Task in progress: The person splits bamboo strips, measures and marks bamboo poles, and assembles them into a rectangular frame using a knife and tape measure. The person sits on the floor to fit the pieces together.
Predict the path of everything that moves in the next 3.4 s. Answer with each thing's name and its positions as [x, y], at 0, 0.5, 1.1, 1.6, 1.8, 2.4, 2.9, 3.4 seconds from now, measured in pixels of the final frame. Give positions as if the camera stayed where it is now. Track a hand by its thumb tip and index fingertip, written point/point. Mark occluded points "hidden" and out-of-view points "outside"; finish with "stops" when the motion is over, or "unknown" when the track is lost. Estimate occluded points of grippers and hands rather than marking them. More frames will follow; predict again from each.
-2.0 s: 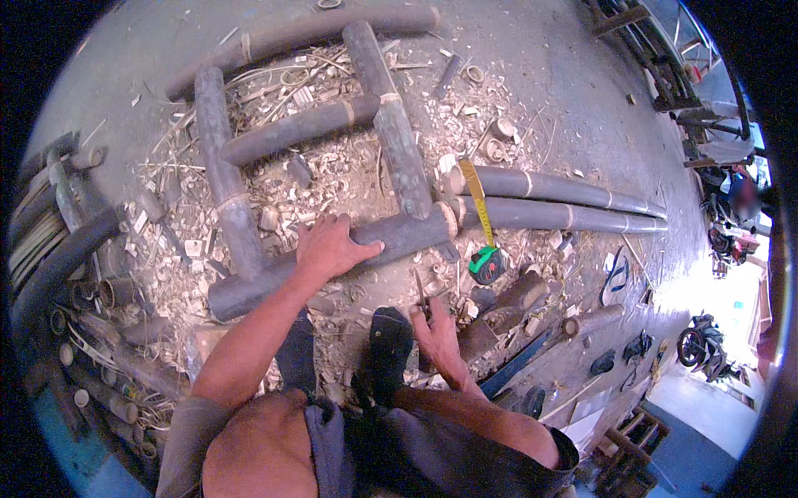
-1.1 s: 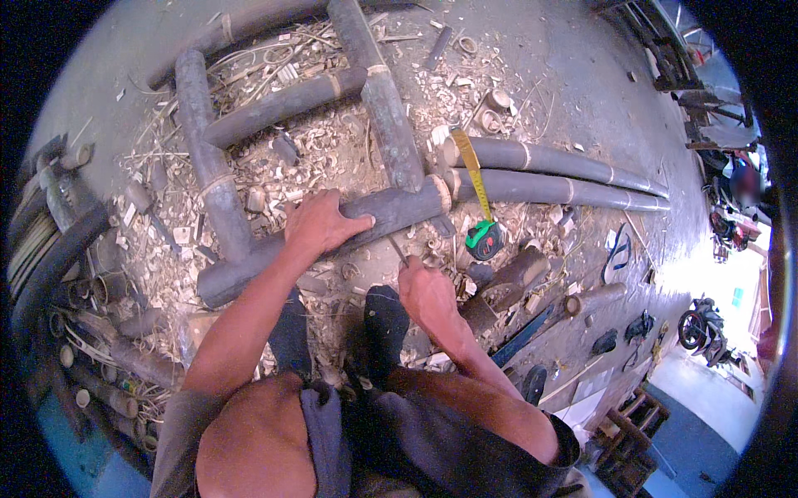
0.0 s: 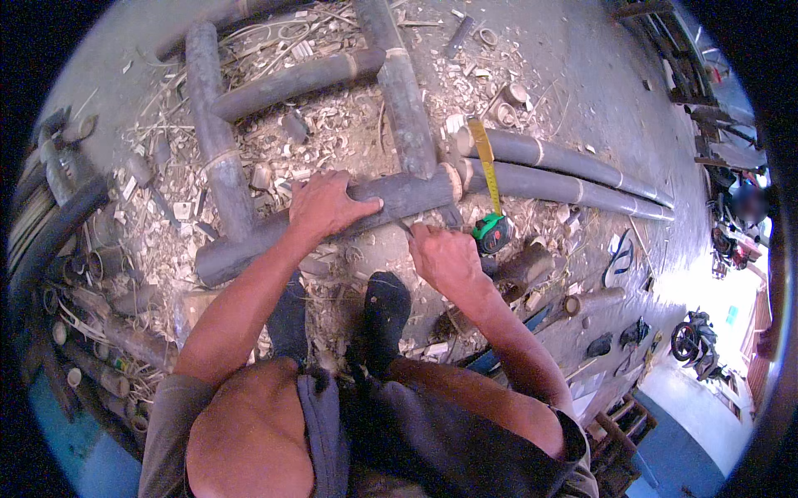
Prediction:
curved knife with wooden handle: [410, 232] [407, 225] [408, 236] [422, 304] stops
green tape measure with yellow tape: [493, 230] [493, 230] [493, 230] [493, 230] [489, 228] [417, 241] [299, 262] [362, 208]
left hand: [376, 209]/[342, 189] [376, 208]/[344, 187] [377, 208]/[344, 185] [333, 240]/[325, 197] [268, 249]/[241, 220] [214, 274]/[203, 262] [203, 273]/[203, 270] [203, 268]/[207, 269]
right hand: [415, 245]/[425, 243] [413, 237]/[423, 233] [416, 253]/[424, 248] [468, 250]/[496, 227] [478, 237]/[507, 211] [426, 252]/[426, 220] [317, 268]/[305, 234] [381, 237]/[348, 210]

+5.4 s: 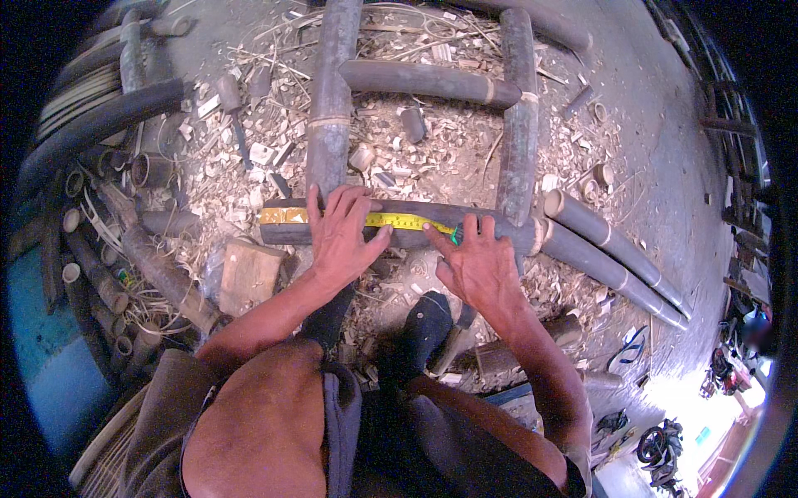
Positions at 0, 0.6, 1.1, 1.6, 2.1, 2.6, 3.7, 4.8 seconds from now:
curved knife with wooden handle: [459, 334] [459, 334] [459, 334] [459, 334] [467, 310] [452, 276] [410, 251] [405, 262]
green tape measure with yellow tape: [459, 234] [466, 208] [509, 189] [540, 311] [527, 313] stops
left hand: [385, 231]/[372, 208] [381, 222]/[370, 165] [378, 221]/[364, 163] [382, 225]/[369, 190] stops
right hand: [446, 264]/[433, 227] [452, 219]/[448, 176] [496, 194]/[505, 161] [539, 303]/[567, 292] [457, 318]/[476, 310] [448, 293]/[457, 276] [413, 272]/[421, 267] [408, 277]/[417, 268]

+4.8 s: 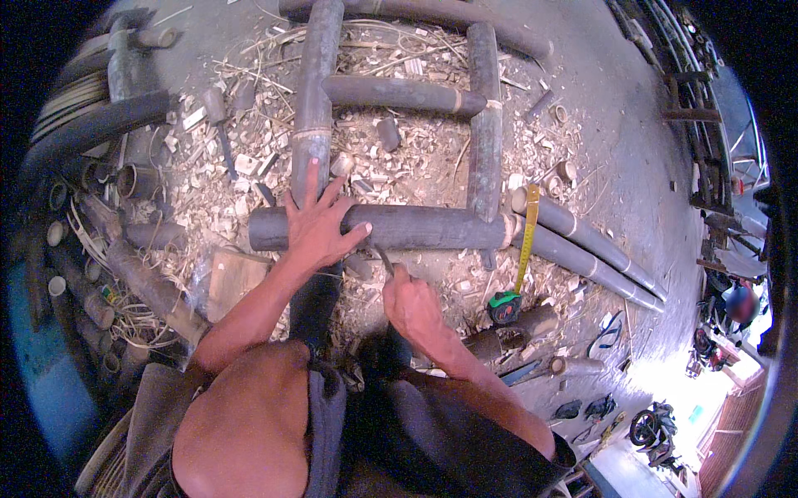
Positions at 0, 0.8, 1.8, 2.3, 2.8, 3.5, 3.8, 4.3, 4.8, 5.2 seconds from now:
curved knife with wooden handle: [387, 264] [382, 270] [339, 248] [339, 268] [337, 245] [342, 266] [366, 267] [403, 254] [468, 285] [475, 301]
rectangular bamboo frame: [399, 115] [399, 115] [399, 115] [399, 115] [399, 115] [399, 115] [399, 115] [412, 89] [421, 92] [416, 94]
left hand: [364, 229]/[349, 202] [357, 231]/[346, 200] [322, 234]/[289, 196] [322, 234]/[287, 197] [319, 235]/[288, 198] [319, 237]/[286, 196] [306, 256]/[287, 195] [310, 219]/[294, 159] [355, 229]/[366, 168] [338, 222]/[352, 171]
right hand: [389, 280]/[397, 272] [389, 287]/[397, 282] [344, 266]/[354, 263] [345, 280]/[356, 273] [343, 267]/[354, 262] [346, 286]/[354, 282] [369, 290]/[376, 285] [403, 272]/[408, 260] [460, 294]/[478, 279] [483, 230]/[507, 214]

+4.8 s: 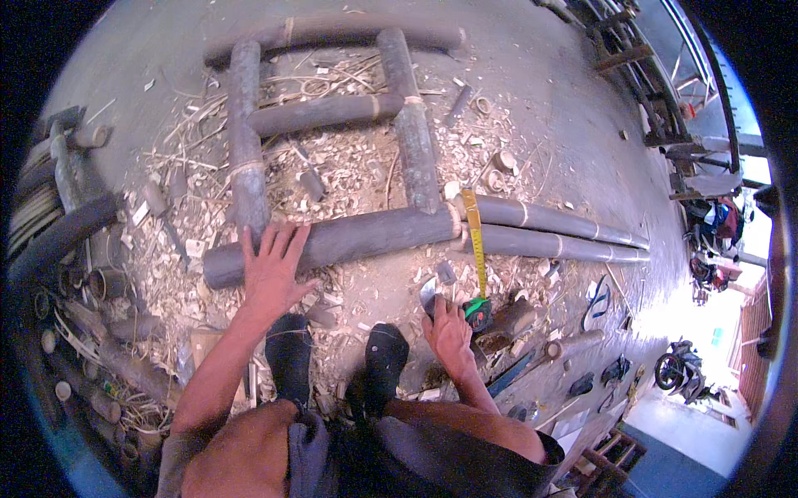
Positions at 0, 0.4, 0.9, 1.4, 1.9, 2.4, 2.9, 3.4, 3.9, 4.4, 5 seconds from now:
curved knife with wooden handle: [431, 305] [442, 319] stops
green tape measure with yellow tape: [476, 312] [476, 312] [476, 312] [472, 306] [503, 321] [540, 324] stops
rectangular bamboo frame: [330, 134] [324, 139] [306, 148] [298, 146] stops
long dark bamboo pole: [559, 247] [559, 247] [559, 247] [559, 247] [559, 247] [559, 247] [568, 254] [521, 258] [459, 223] [336, 188] [194, 155]
left hand: [308, 282]/[300, 223] [291, 280]/[288, 229] [278, 295]/[268, 240] [305, 291]/[299, 237] [308, 294]/[300, 238] [305, 293]/[296, 236] [317, 288]/[307, 228] [282, 226]/[277, 213] [156, 204]/[190, 177] [99, 169]/[131, 151] [193, 141]/[216, 142]
right hand: [428, 314]/[442, 294] [431, 248]/[451, 225] [379, 275]/[398, 253] [457, 302]/[489, 288] [498, 309]/[525, 307] [505, 273]/[535, 278] [487, 231]/[478, 235] [452, 255]/[417, 237] [417, 224]/[383, 215] [474, 247]/[495, 208] [438, 353]/[443, 299]

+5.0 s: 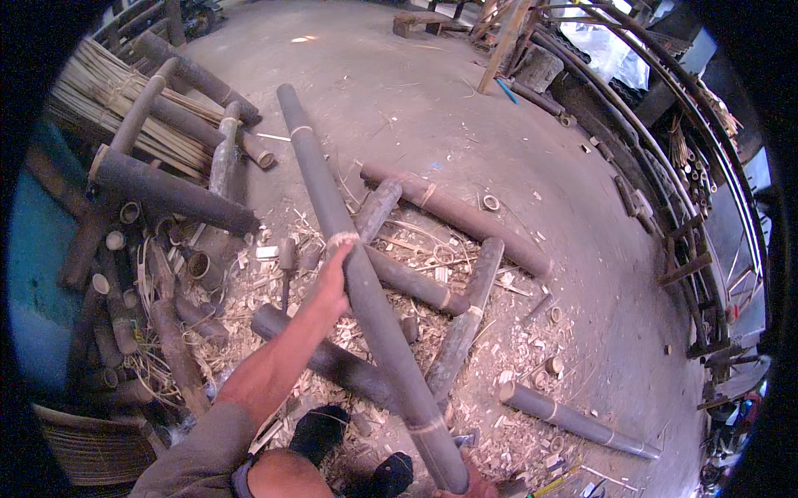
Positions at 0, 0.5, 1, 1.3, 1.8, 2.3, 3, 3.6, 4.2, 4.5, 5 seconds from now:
long dark bamboo pole: [349, 255] [332, 227] [320, 214] [327, 213] [317, 223] [304, 222] [295, 196] [198, 211] [250, 233] [252, 232] [254, 238]
left hand: [349, 241]/[359, 251] [367, 321]/[366, 326] [327, 321]/[309, 302] [324, 342]/[303, 314] [327, 377]/[314, 340] [197, 390]/[209, 386] outside [273, 426]/[256, 372] [294, 360]/[318, 365] [282, 353]/[319, 358] [285, 356]/[322, 359]
right hand: [438, 490]/[461, 454] [387, 416]/[378, 410] [363, 420]/[384, 403] [383, 415]/[419, 380] [377, 411]/[396, 374] [372, 409]/[373, 371] [398, 380]/[432, 320] [339, 406]/[357, 317] [299, 432]/[322, 384] [299, 429]/[334, 385] [304, 428]/[339, 384]

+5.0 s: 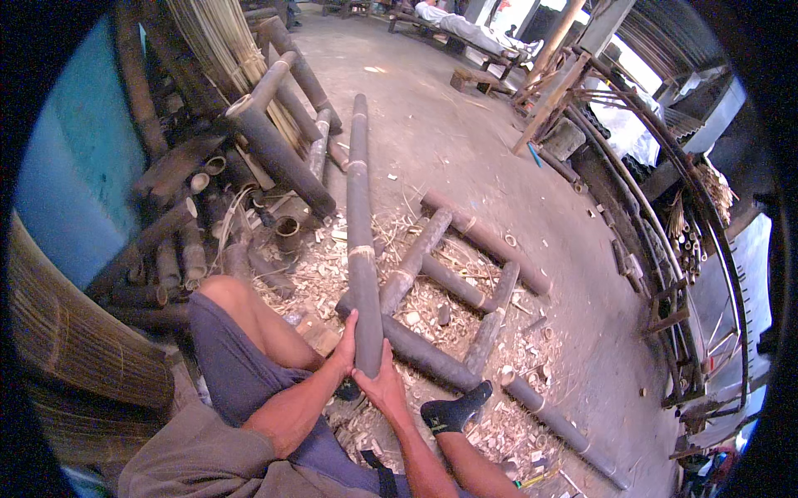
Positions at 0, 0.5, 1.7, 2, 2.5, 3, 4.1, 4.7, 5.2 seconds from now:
long dark bamboo pole: [360, 214] [369, 220] [387, 244] [388, 245] [376, 254] [405, 191] [543, 264] [516, 246] [522, 256]
left hand: [354, 309]/[377, 321] [376, 312]/[386, 326] [396, 336]/[389, 339] [395, 334]/[386, 339] [372, 308]/[377, 326] [406, 307]/[409, 310] [505, 348]/[499, 306] [494, 340]/[488, 303] [496, 338]/[488, 296]
right hand: [353, 372]/[388, 342] [374, 374]/[370, 367] [394, 388]/[375, 389] [382, 388]/[380, 384] [349, 417]/[385, 400] [373, 401]/[410, 384] [385, 401]/[412, 390] [386, 399]/[410, 390] [381, 398]/[403, 387]

